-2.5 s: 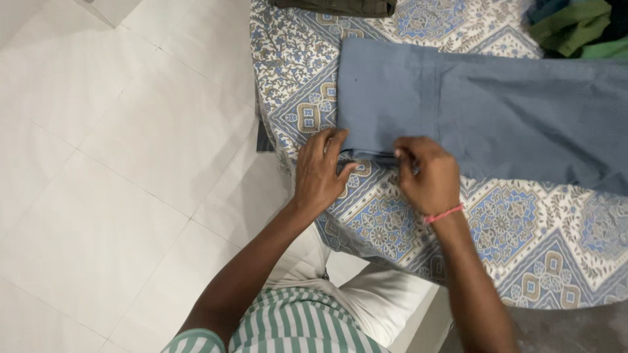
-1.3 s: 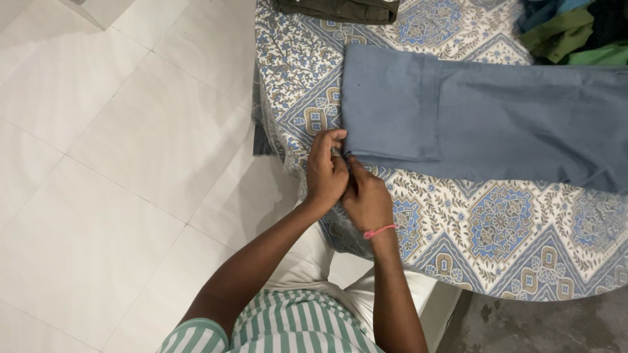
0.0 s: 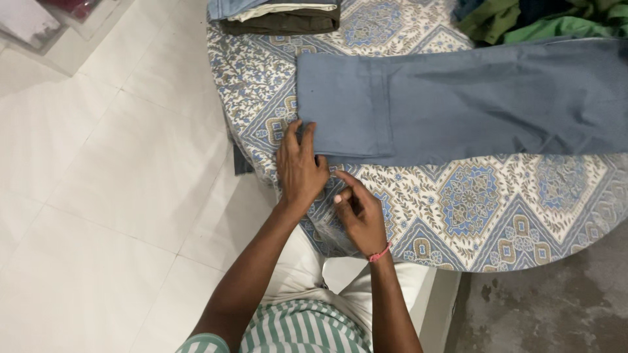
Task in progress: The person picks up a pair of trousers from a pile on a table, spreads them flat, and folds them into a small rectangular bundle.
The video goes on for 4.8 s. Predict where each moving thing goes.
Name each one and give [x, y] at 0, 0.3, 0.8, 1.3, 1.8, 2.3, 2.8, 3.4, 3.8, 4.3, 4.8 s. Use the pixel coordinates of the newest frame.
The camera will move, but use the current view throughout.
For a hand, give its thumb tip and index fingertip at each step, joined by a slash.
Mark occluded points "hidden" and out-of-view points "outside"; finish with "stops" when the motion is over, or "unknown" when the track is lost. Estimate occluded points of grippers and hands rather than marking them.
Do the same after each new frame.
blue-grey trousers: [461, 104] [468, 104] [436, 114] [440, 118] [410, 114] [462, 124] [459, 131] [449, 123] [447, 119] [395, 123] [372, 121]
left hand: [319, 155]/[311, 122] [310, 155]/[316, 128] [249, 151]/[262, 129] [278, 168]/[282, 139] [474, 131]/[497, 118] [588, 93]/[612, 67] [579, 76]/[582, 62] [589, 80]/[588, 62] [534, 80]/[551, 65] [440, 54]/[448, 46] [386, 72]/[395, 70]
right hand: [336, 199]/[338, 171] [334, 204]/[335, 178] [367, 201]/[370, 178] [501, 190]/[506, 179] [582, 155]/[621, 160] [587, 159]/[613, 164] [587, 160]/[607, 162] [595, 167]/[619, 172] [610, 158]/outside [421, 145]/[424, 132] [400, 168]/[399, 136]

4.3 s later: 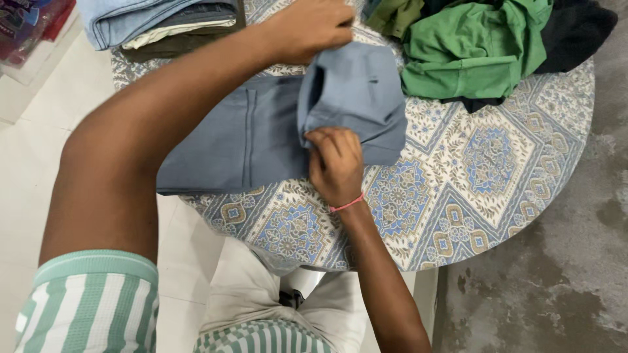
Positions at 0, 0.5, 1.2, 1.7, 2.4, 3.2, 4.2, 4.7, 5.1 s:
blue-grey trousers: [292, 127] [279, 127] [290, 123] [294, 124] [292, 135] [290, 122] [283, 130] [290, 130] [285, 126]
left hand: [334, 49]/[335, 39] [292, 75]/[298, 71] [379, 64]/[380, 48] [379, 51]/[378, 48] [383, 68]/[374, 66] [394, 100]/[402, 81] [340, 109]/[346, 85] [343, 106]/[351, 83] [340, 100]/[347, 79]
right hand: [318, 147]/[311, 135] [311, 172]/[299, 141] [389, 161]/[400, 142] [401, 167]/[406, 155] [400, 188]/[394, 162] [331, 185]/[332, 157] [357, 287]/[397, 269] [349, 314]/[345, 276] [418, 110]/[425, 89]

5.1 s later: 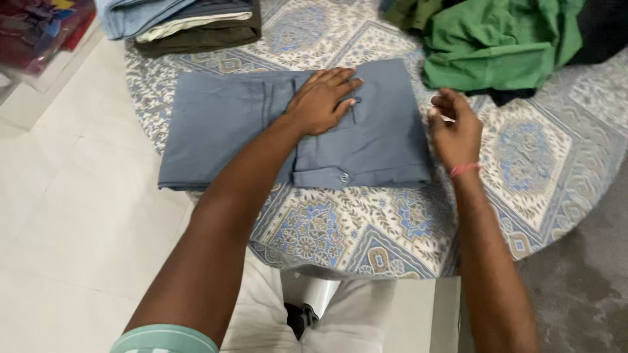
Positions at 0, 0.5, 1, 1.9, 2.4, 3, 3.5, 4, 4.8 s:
blue-grey trousers: [296, 129] [300, 130] [302, 126] [258, 136] [262, 140] [345, 102] [355, 107] [360, 112] [349, 111]
left hand: [353, 102]/[360, 81] [352, 97]/[355, 78] [303, 121]/[301, 89] [165, 168]/[154, 160] [180, 144]/[164, 125] [404, 150]/[406, 130] [413, 178]/[424, 162] [331, 181]/[347, 163] [326, 181]/[319, 157]
right hand: [435, 110]/[442, 89] [401, 72]/[413, 74] [402, 74]/[414, 75] [250, 72]/[212, 52] [206, 52]/[187, 48] [406, 42]/[394, 36] [435, 78]/[419, 62] [417, 49]/[430, 30] [368, 94]/[378, 61]

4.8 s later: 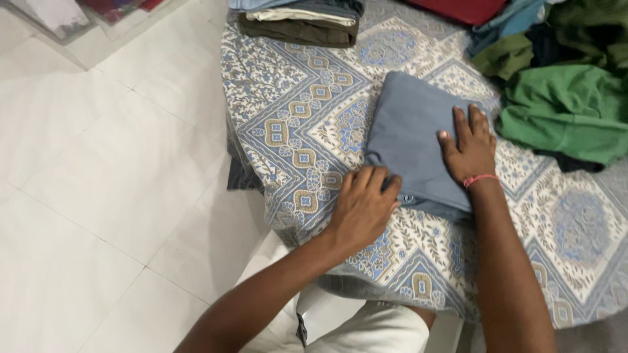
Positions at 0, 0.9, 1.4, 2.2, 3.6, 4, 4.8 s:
left hand: [397, 204]/[396, 180] [361, 203]/[368, 188] [359, 193]/[363, 184] [357, 194]/[356, 191] [353, 199]/[358, 180] [378, 167]/[355, 138] [388, 144]/[374, 119]
right hand: [441, 134]/[457, 108] [437, 140]/[454, 115] [437, 141]/[454, 116] [436, 140]/[454, 115] [448, 147]/[471, 124] [471, 172]/[483, 176] [490, 157]/[487, 135]

